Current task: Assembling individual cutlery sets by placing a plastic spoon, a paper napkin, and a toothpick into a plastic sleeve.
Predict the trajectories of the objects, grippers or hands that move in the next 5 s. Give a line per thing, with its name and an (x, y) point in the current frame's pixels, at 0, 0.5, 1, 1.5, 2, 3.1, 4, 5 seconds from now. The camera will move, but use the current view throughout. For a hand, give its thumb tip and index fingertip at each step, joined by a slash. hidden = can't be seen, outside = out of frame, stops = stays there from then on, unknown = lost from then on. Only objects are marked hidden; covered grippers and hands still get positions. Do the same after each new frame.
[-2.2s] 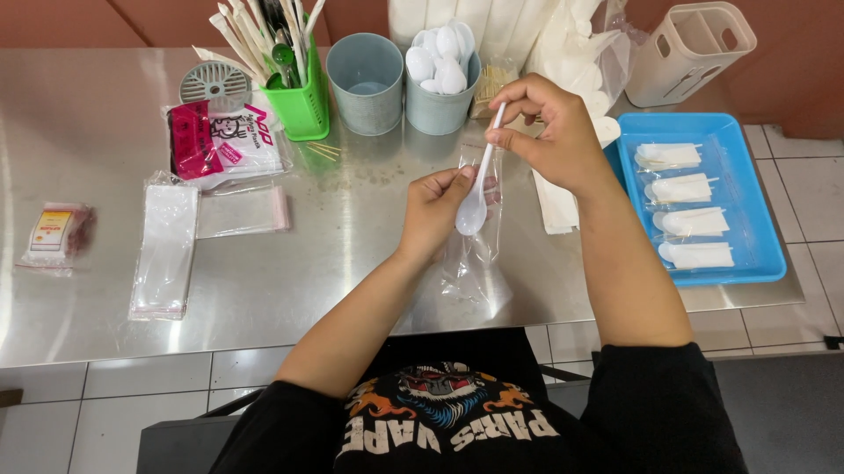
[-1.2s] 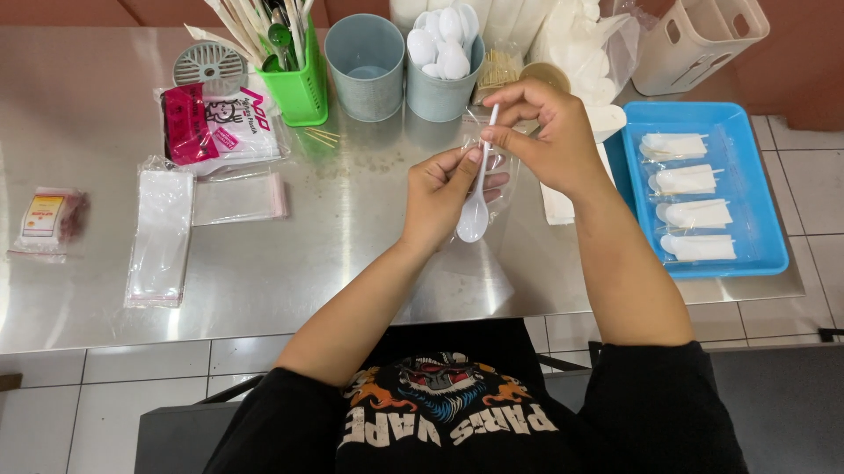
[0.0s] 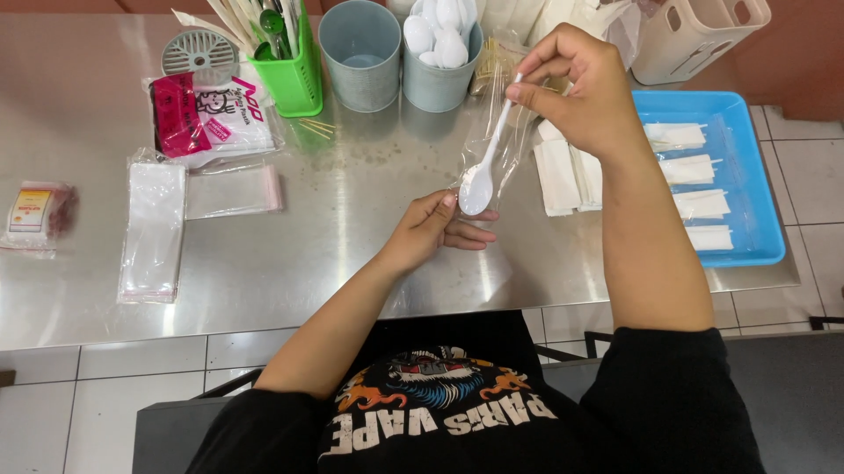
white plastic spoon: (492, 150) (488, 154) (480, 165) (443, 211) (432, 209) (429, 226) stops
clear plastic sleeve: (493, 149) (490, 150) (484, 158) (441, 194) (429, 194) (437, 204) stops
left hand: (451, 197)/(481, 199) (448, 198)/(481, 195) (470, 221)/(483, 206) (437, 190)/(458, 181) (426, 198)/(435, 190) (401, 234)/(400, 221) (530, 197)/(534, 193) (589, 162)/(599, 163)
right hand: (506, 91)/(531, 77) (504, 83)/(518, 79) (493, 93)/(504, 87) (442, 150)/(447, 125) (440, 204)/(444, 197) (448, 236)/(453, 231) (628, 180)/(636, 176) (609, 186)/(616, 184)

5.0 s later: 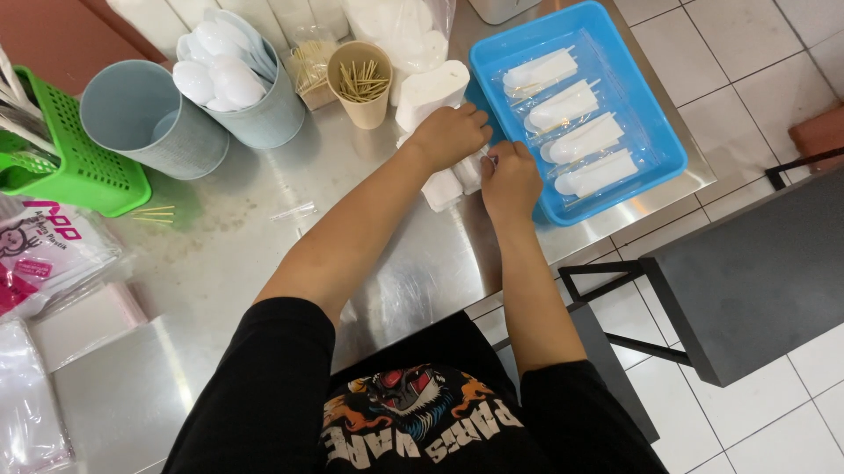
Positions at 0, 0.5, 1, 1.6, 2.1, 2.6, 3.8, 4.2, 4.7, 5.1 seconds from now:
white plastic spoon: (314, 279) (314, 279) (314, 279) (314, 279) (316, 268) (329, 274) (331, 286) (322, 279) (284, 246) (289, 244)
clear plastic sleeve: (303, 226) (303, 226) (303, 226) (303, 226) (309, 260) (327, 264) (334, 270) (324, 267) (301, 246) (292, 246)
folded white paper napkin: (472, 163) (469, 157) (348, 233) (342, 248) (398, 243) (382, 221) (334, 235) (318, 242) (328, 217) (318, 225)
left hand: (462, 139)/(473, 137) (457, 159)/(459, 152) (327, 241)/(334, 227) (307, 322)/(264, 291) (337, 318)/(285, 281) (320, 326)/(292, 290) (317, 343)/(289, 295) (303, 339)/(278, 286) (232, 289)/(246, 271) (212, 282)/(231, 264)
right hand: (488, 161)/(494, 157) (488, 167)/(494, 165) (362, 224)/(359, 216) (346, 242)/(344, 239) (403, 239)/(404, 237) (388, 215)/(394, 209) (334, 218)/(335, 223) (311, 243)/(311, 237) (326, 212)/(332, 198) (326, 211)/(324, 199)

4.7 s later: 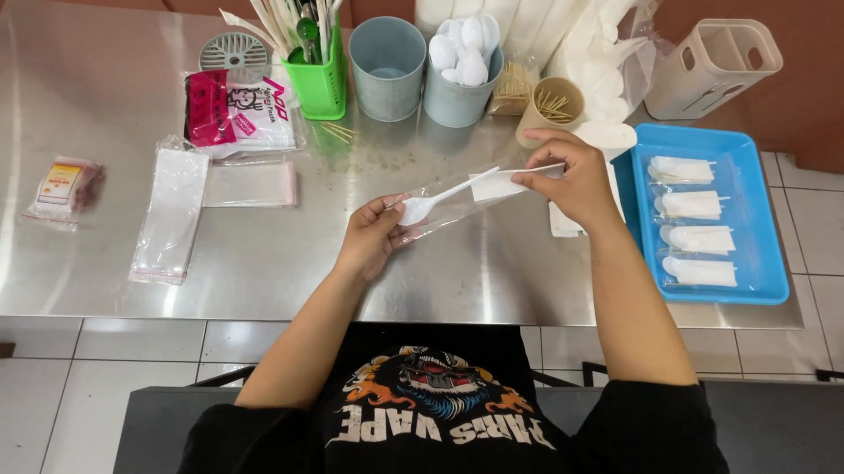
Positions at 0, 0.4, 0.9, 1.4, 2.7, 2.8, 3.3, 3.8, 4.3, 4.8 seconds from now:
white plastic spoon: (444, 195) (445, 196) (445, 197) (446, 205) (450, 215) (451, 215) (452, 219) (456, 215) (468, 204) (474, 209)
clear plastic sleeve: (460, 200) (457, 196) (453, 200) (454, 204) (456, 210) (457, 209) (460, 210) (464, 210) (476, 194) (479, 195)
folded white paper napkin: (516, 182) (505, 184) (478, 196) (463, 202) (461, 211) (460, 210) (470, 209) (469, 209) (476, 191) (478, 193)
left hand: (402, 203)/(409, 198) (385, 193)/(398, 188) (385, 191)/(399, 189) (389, 189)/(405, 186) (388, 192)/(406, 188) (389, 194)/(405, 189) (396, 199)/(411, 190) (401, 205)/(413, 192) (413, 215)/(428, 203) (427, 222)/(444, 217)
right hand: (518, 177)/(530, 169) (521, 175)/(524, 166) (508, 193)/(507, 183) (499, 210)/(499, 198) (504, 212)/(505, 198) (501, 211)/(503, 199) (515, 209)/(517, 199) (502, 210)/(503, 201) (514, 186)/(509, 180) (508, 179)/(504, 184)

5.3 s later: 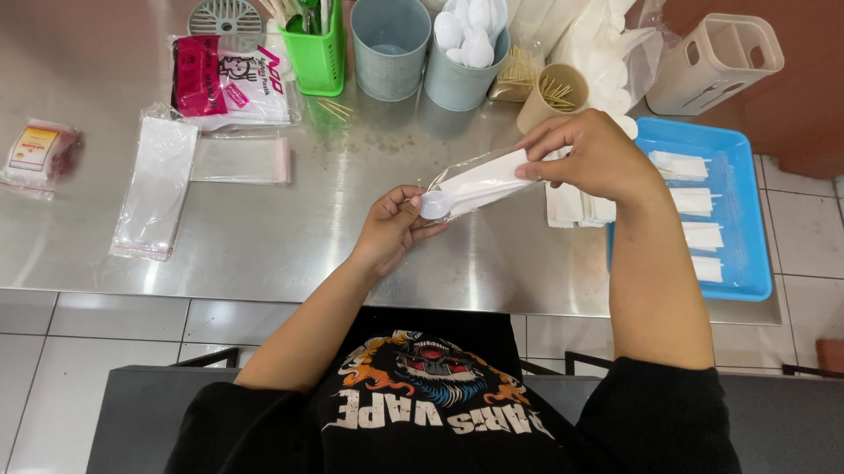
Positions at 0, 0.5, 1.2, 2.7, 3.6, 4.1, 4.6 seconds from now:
white plastic spoon: (472, 192) (466, 186) (474, 170) (449, 218) stops
clear plastic sleeve: (480, 180) (477, 176) (482, 153) (449, 207) stops
folded white paper napkin: (483, 180) (474, 176) (476, 158) (446, 210) stops
left hand: (417, 199)/(427, 195) (411, 196)/(423, 191) (438, 207)/(437, 188) (430, 216)/(429, 195) (408, 255)/(397, 210) stops
right hand: (524, 174)/(524, 163) (521, 158)/(515, 145) (469, 193)/(467, 191) (458, 219)/(468, 208) (474, 253)/(484, 228) (559, 87)/(558, 88) (559, 78)/(558, 82)

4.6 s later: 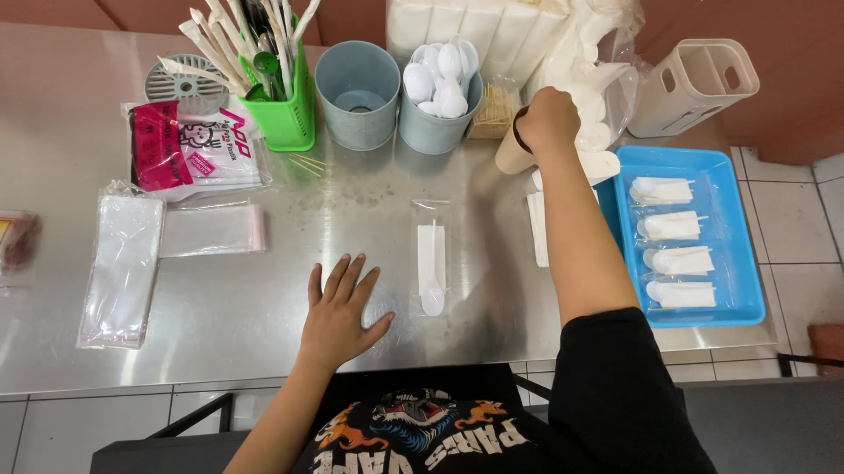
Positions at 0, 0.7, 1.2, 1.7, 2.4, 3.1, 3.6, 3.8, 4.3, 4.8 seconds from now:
white plastic spoon: (434, 270) (434, 270) (434, 270) (434, 270) (434, 270) (433, 267) (447, 268) (452, 273) (447, 273) (458, 273)
clear plastic sleeve: (431, 258) (431, 258) (431, 258) (431, 258) (431, 258) (432, 257) (454, 253) (460, 258) (457, 262) (464, 261)
folded white paper napkin: (431, 259) (431, 259) (431, 259) (431, 259) (431, 259) (431, 260) (448, 258) (454, 264) (450, 266) (459, 265)
wooden toothpick: hidden hidden (535, 120) (582, 164) (488, 264) (523, 275) (529, 262) (524, 251) (504, 270) (495, 259)
left hand: (392, 313)/(376, 271) (392, 313)/(376, 272) (392, 313)/(376, 272) (391, 313)/(378, 273) (471, 283)/(479, 287) (433, 304)/(405, 266) (432, 300)/(421, 292) (434, 301)/(425, 293) (432, 299)/(421, 292) (453, 313)/(446, 294)
right hand: (536, 117)/(535, 121) (540, 122)/(539, 126) (544, 116)/(544, 119) (582, 161)/(580, 159) (485, 267)/(487, 262) (521, 276)/(523, 275) (520, 263)/(525, 261) (516, 248)/(519, 249) (504, 270)/(499, 266) (504, 262)/(496, 262)

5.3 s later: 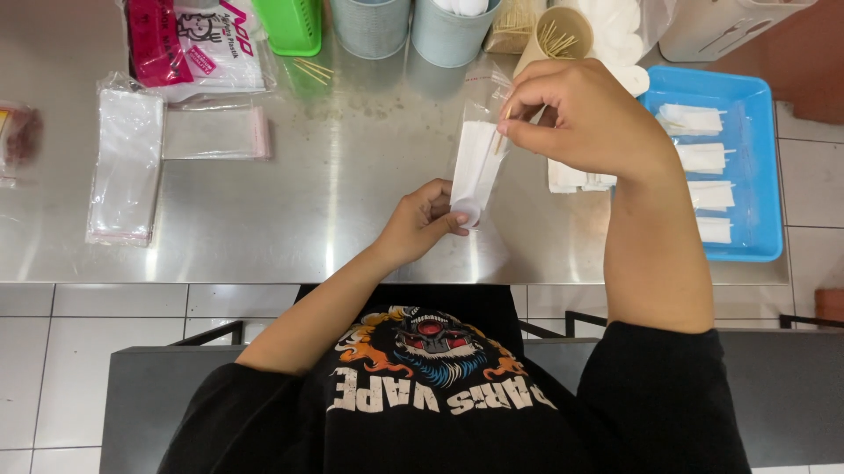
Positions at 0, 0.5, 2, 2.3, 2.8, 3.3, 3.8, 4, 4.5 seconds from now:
white plastic spoon: (476, 175) (474, 169) (464, 146) (499, 152) (668, 175) (732, 215) (722, 221) stops
clear plastic sleeve: (480, 154) (479, 148) (468, 123) (503, 133) (681, 169) (744, 215) (734, 221) stops
folded white paper napkin: (477, 165) (476, 159) (464, 128) (501, 135) (676, 168) (738, 214) (732, 222) stops
wooden toothpick: (502, 132) (504, 145) (468, 188) (497, 197) (633, 213) (695, 233) hidden hidden hidden
left hand: (465, 217)/(467, 200) (458, 208)/(461, 189) (449, 174)/(455, 173) (479, 177)/(481, 176) (614, 188)/(621, 177) (688, 209)/(695, 203) (674, 215)/(678, 213) (685, 221)/(687, 211) (679, 218)/(678, 220)
right hand: (508, 125)/(507, 139) (513, 131)/(512, 134) (462, 178)/(470, 166) (496, 181)/(504, 176) (643, 195)/(659, 192) (707, 227)/(746, 224) (690, 231)/(708, 229) (685, 233)/(701, 230) (695, 241)/(697, 238)

